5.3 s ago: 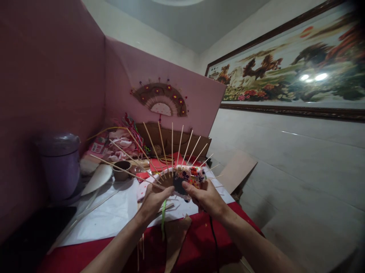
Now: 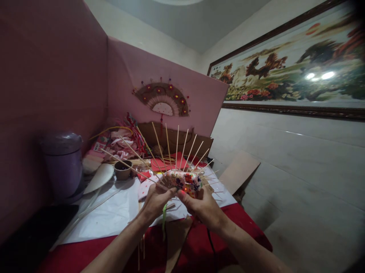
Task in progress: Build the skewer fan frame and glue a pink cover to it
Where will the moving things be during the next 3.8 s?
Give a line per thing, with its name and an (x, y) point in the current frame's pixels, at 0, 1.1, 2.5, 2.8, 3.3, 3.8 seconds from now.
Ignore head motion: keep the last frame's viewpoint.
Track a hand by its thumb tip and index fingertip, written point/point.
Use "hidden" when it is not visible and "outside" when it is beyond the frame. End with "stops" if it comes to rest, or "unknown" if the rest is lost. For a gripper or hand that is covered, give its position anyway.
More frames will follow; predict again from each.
floral-patterned hot glue gun: (188, 183) (186, 182) (182, 188) stops
left hand: (178, 188)/(180, 179) (178, 188)/(179, 177) (174, 191)/(177, 189) stops
right hand: (178, 190)/(177, 194) (177, 191)/(175, 190) (170, 198)/(165, 191) (170, 199)/(164, 190) (171, 199)/(166, 188) (173, 194)/(170, 190)

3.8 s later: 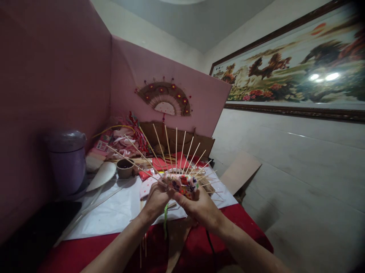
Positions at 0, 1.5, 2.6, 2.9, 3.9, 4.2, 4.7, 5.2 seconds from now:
floral-patterned hot glue gun: (185, 186) (193, 180) (189, 193) (184, 194) (188, 194) (188, 194) (192, 193) (189, 193)
right hand: (176, 193)/(172, 189) (182, 182)/(176, 182) (179, 199)/(176, 213) (172, 201)/(173, 216) (177, 199)/(179, 219) stops

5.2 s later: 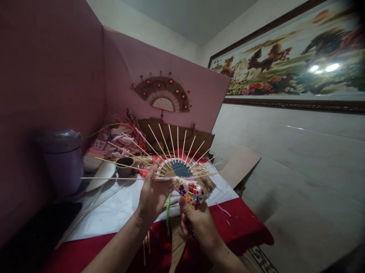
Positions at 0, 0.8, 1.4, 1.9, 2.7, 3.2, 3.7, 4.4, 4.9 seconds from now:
floral-patterned hot glue gun: (190, 190) (192, 190) (196, 191) (206, 189) (197, 190) (201, 192) (202, 191) (201, 191) (204, 191)
right hand: (180, 196)/(183, 217) (181, 196)/(184, 214) (185, 195)/(188, 213) (195, 192)/(194, 206) (186, 196)/(188, 215) (191, 195)/(193, 215) (191, 196)/(192, 212) (190, 195)/(191, 213) (193, 195)/(195, 215)

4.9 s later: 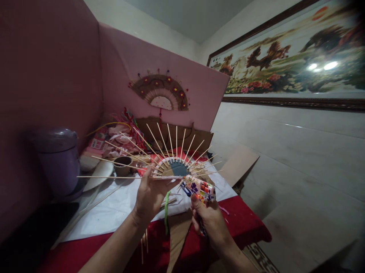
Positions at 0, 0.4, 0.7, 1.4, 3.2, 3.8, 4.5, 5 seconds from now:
floral-patterned hot glue gun: (202, 190) (205, 188) (201, 191) (209, 189) (193, 188) (180, 189) (180, 189) (182, 184)
left hand: (154, 166)/(161, 155) (154, 166)/(161, 156) (154, 166)/(161, 156) (152, 166)/(159, 157) (154, 166)/(161, 155) (157, 174)/(158, 159) (157, 175)/(158, 160) (159, 172)/(161, 159)
right hand: (191, 193)/(193, 214) (194, 192)/(196, 214) (190, 195)/(190, 213) (198, 192)/(198, 211) (182, 195)/(181, 207) (169, 197)/(163, 193) (169, 197)/(164, 190) (171, 192)/(170, 202)

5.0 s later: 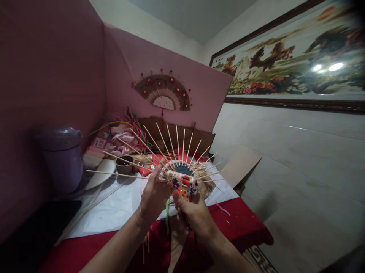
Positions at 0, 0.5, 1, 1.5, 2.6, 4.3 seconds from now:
skewer fan frame with cardboard base: (179, 165) (176, 164) (177, 163) (177, 164) (177, 164) (164, 154)
floral-patterned hot glue gun: (184, 184) (214, 186) (217, 189) (215, 189) (216, 184) (210, 187)
left hand: (162, 172)/(164, 158) (155, 165)/(162, 156) (156, 165)/(164, 156) (156, 165)/(164, 156) (156, 165)/(163, 155) (138, 157)/(146, 147)
right hand: (173, 191)/(172, 202) (203, 189)/(201, 201) (207, 191)/(206, 204) (205, 193)/(207, 213) (207, 187)/(213, 208) (215, 193)/(214, 180)

